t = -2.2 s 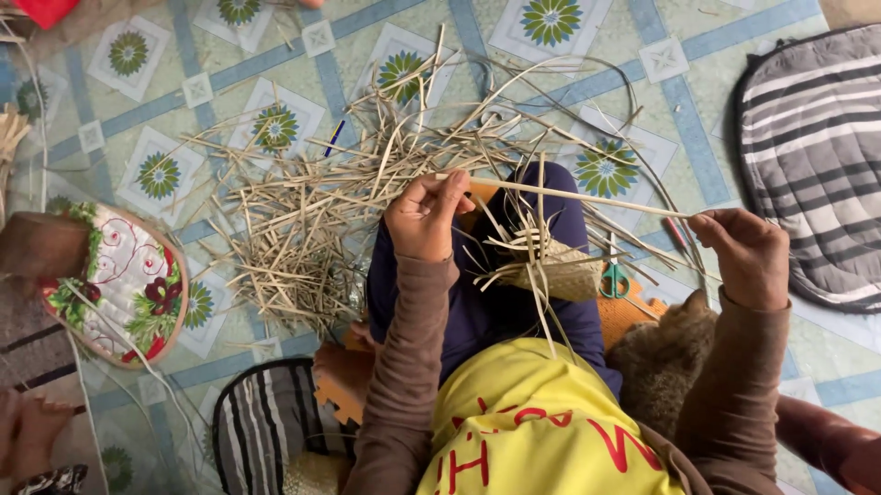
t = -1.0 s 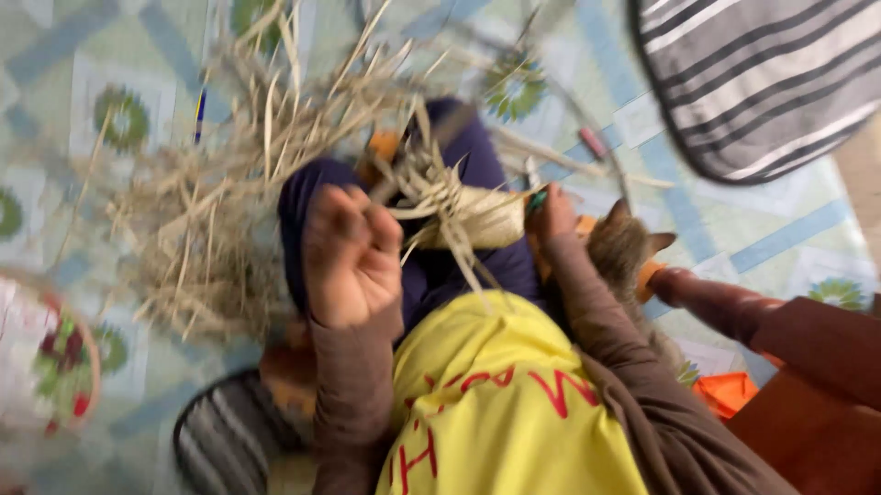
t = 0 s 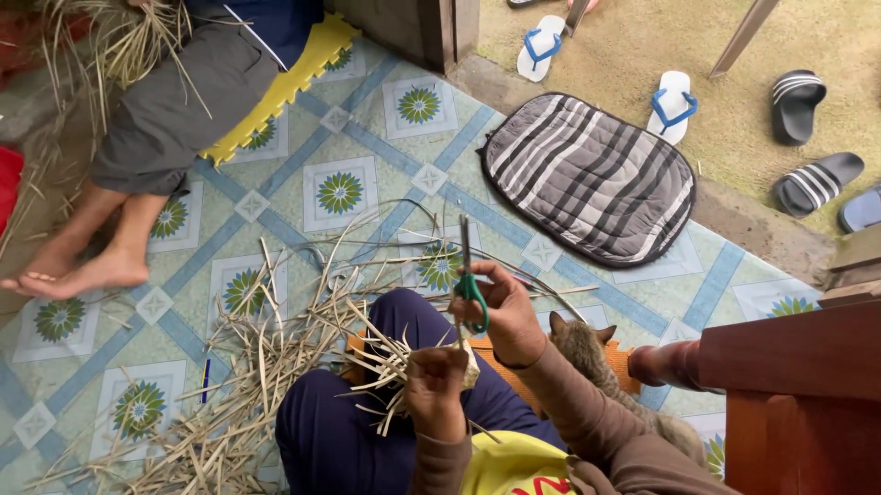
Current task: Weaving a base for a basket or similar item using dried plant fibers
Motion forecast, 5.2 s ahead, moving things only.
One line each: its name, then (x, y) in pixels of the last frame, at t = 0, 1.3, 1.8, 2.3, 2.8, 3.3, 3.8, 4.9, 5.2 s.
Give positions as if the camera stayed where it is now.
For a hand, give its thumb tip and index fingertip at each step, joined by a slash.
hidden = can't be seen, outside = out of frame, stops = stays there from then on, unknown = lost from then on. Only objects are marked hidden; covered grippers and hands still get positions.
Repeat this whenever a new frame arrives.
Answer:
green-handled scissors: (468, 282) (472, 327) (472, 321) (472, 317) (481, 309) (521, 331) (475, 343) stops
partly woven fiber basket: (461, 366) (461, 366) (461, 366) (461, 366) (461, 366) (461, 366) (461, 366) (456, 394) (440, 377)
long dried fiber strip: (461, 309) (464, 388) (474, 381) (476, 381) (481, 405) (473, 409) (494, 348) (469, 388) (461, 386)
left hand: (464, 363)/(447, 357) (446, 319)/(447, 328) (458, 324)/(457, 333) (460, 322)/(458, 331) (461, 323)/(459, 333) (452, 335)/(450, 334) (469, 356)/(467, 353) (418, 392)/(411, 414) (420, 395)/(412, 399)
right hand: (465, 307)/(468, 269) (472, 349)/(468, 315) (470, 341)/(467, 309) (474, 337)/(472, 308) (478, 324)/(480, 301) (532, 342)/(531, 326) (514, 319)/(511, 321) (448, 386)/(442, 384) (443, 394)/(436, 392)

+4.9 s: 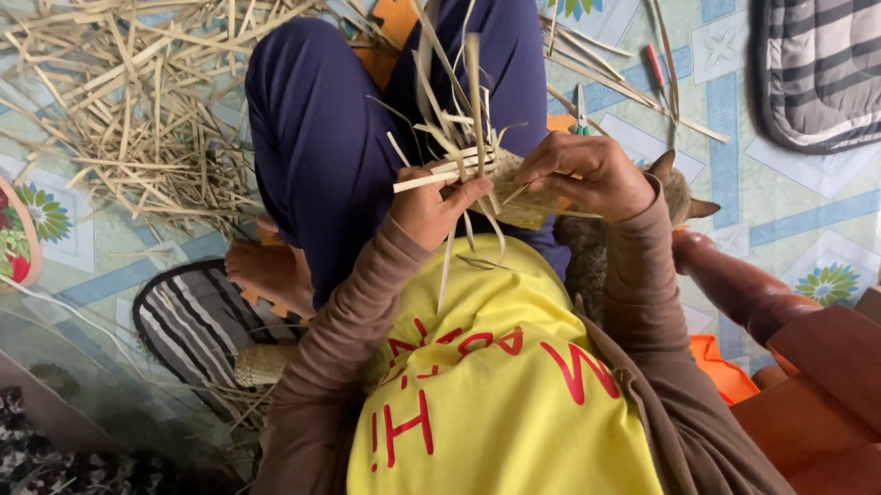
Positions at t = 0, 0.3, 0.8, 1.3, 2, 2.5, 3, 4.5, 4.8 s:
partly woven fiber basket: (520, 190) (506, 155) (501, 157) (500, 161) (508, 138) (494, 110) (505, 110) (530, 110) (527, 108)
long dried fiber strip: (557, 210) (547, 199) (530, 180) (572, 219) (506, 208) (523, 246) hidden (553, 260) (549, 258)
left hand: (497, 182)/(466, 197) (482, 171)/(468, 168) (473, 157)/(469, 181) (477, 151)/(475, 169) (461, 150)/(469, 148) (453, 151)/(439, 132) (467, 155)/(446, 137) (499, 158)/(465, 133) (504, 154)/(463, 134)
right hand: (530, 188)/(524, 182) (521, 198)/(516, 192) (528, 168)/(523, 163) (581, 108)/(570, 111) (512, 205)/(504, 202) (505, 186)/(494, 187) (509, 159)/(506, 155) (503, 150)/(508, 158) (500, 150)/(509, 158)

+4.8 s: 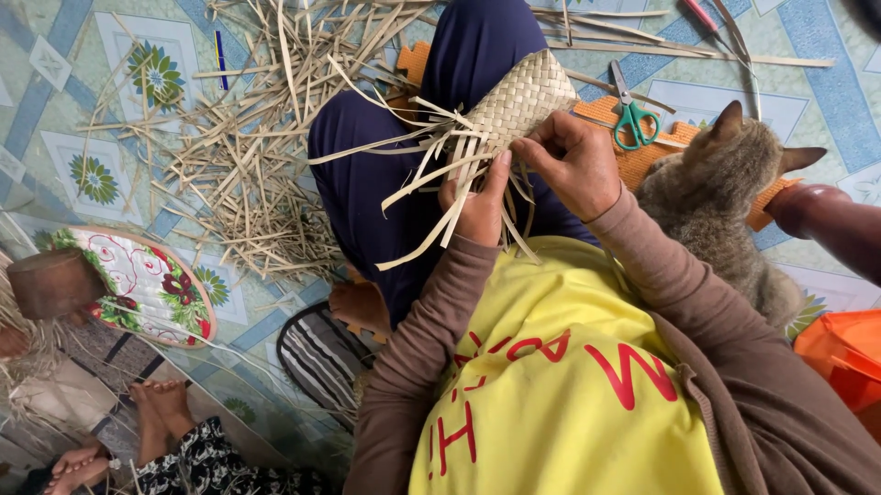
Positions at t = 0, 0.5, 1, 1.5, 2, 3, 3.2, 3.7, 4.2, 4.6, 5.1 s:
partly woven fiber basket: (519, 102) (521, 104) (520, 102) (520, 103) (523, 106) (533, 101) (526, 116) (532, 114) (532, 117) (527, 109) (525, 111)
long dried fiber strip: (599, 241) (603, 244) (606, 244) (610, 240) hidden hidden (518, 161) (481, 157) hidden hidden hidden
left hand: (520, 149)/(483, 142) (523, 156)/(491, 140) (520, 157)/(493, 138) (519, 157)/(490, 136) (511, 160)/(486, 142) (508, 164)/(503, 171) (502, 165)/(491, 150) (511, 172)/(509, 155) (518, 153)/(491, 139) (513, 157)/(488, 141) (504, 160)/(479, 144)
right hand: (518, 146)/(531, 151) (515, 145)/(527, 150) (517, 144)/(526, 149) (521, 144)/(529, 152) (521, 148)/(529, 142) (479, 150)/(494, 145) (567, 201)/(566, 200) (591, 175)/(576, 162) (535, 178)/(539, 172) (522, 158)/(520, 151) (521, 163)/(519, 145)

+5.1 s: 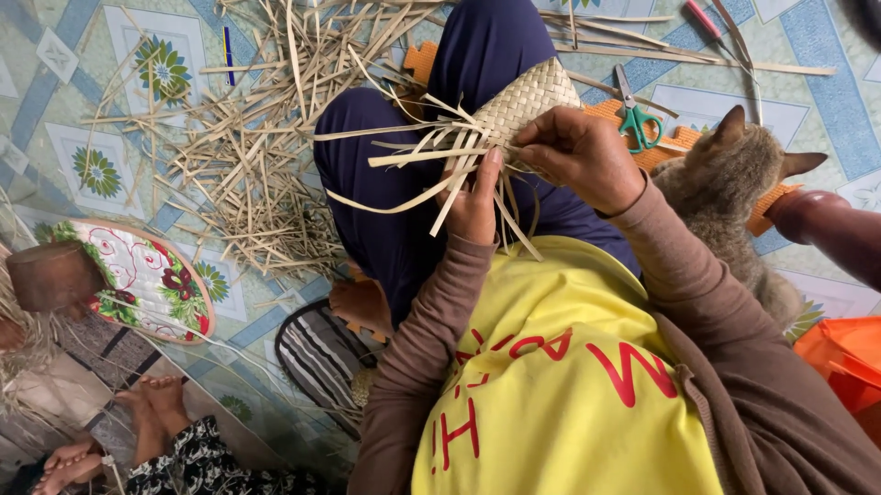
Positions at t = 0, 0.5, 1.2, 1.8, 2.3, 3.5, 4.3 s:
green-handled scissors: (633, 114) (633, 114) (557, 139) (338, 224) (414, 185) (644, 80) (604, 92)
partly woven fiber basket: (526, 106) (504, 115) (525, 169) (535, 177) (540, 181) (540, 165) (534, 141)
left hand: (504, 155)/(480, 139) (461, 148)/(449, 131) (496, 158)/(495, 163) (504, 162)/(503, 159) (509, 167)/(509, 159) (507, 157)/(506, 157) (510, 153)/(502, 145)
right hand: (522, 158)/(519, 140) (686, 92)/(688, 86) (669, 110)/(670, 75) (588, 145)/(556, 120) (580, 134)/(550, 123) (685, 79)/(681, 65) (534, 165)/(542, 149)

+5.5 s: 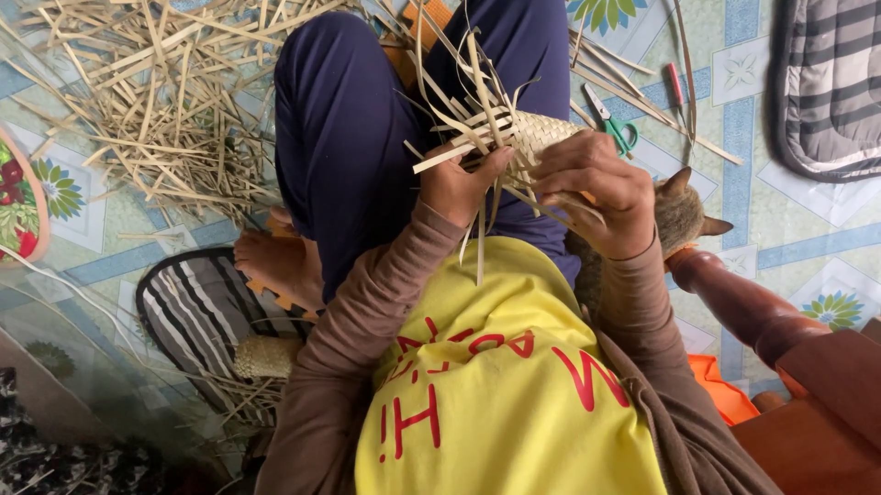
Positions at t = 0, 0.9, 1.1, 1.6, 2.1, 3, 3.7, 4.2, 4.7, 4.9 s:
partly woven fiber basket: (540, 144) (545, 144) (546, 141) (546, 140) (546, 138) (543, 139) (540, 174) (554, 180) stops
left hand: (518, 148)/(499, 133) (518, 160)/(503, 143) (517, 162)/(502, 142) (513, 162)/(499, 148) (514, 164)/(505, 147) (497, 142)/(504, 149) (512, 151)/(514, 161) (514, 175)/(517, 158) (507, 176)/(511, 161) (501, 169)/(508, 154)
right hand: (534, 194)/(532, 187) (533, 178)/(534, 191) (527, 172)/(529, 182) (526, 174)/(530, 189) (528, 167)/(527, 174) (520, 160)/(527, 162) (521, 154)/(523, 139) (531, 115)/(534, 116) (545, 19)/(558, 12) (590, 75)/(601, 84)

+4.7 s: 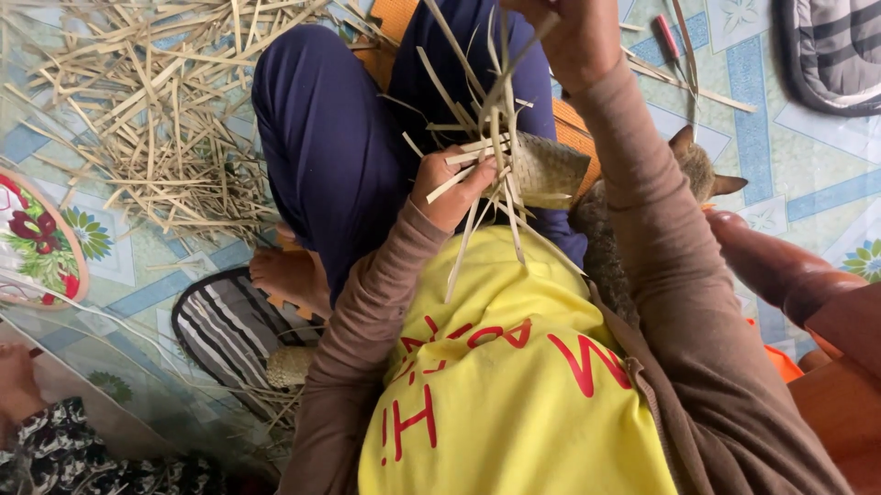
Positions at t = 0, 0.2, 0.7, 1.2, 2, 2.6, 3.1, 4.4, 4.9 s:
partly woven fiber basket: (545, 170) (542, 167) (523, 176) (530, 174) stops
left hand: (492, 168)/(494, 153) (486, 162)/(493, 145) (493, 153)/(497, 167) (486, 158)/(492, 166) (506, 171)/(491, 177) (503, 168)/(476, 189) (498, 164)/(476, 173) (497, 167)/(483, 158) (499, 169)/(490, 153)
right hand: (501, 4)/outside (550, 54)/(563, 62) (508, 153)/(523, 144) (517, 165)/(513, 149) (513, 163)/(507, 155) (523, 169)/(518, 158) (530, 163)/(512, 160) (510, 186)/(522, 153) (515, 163)/(525, 152)

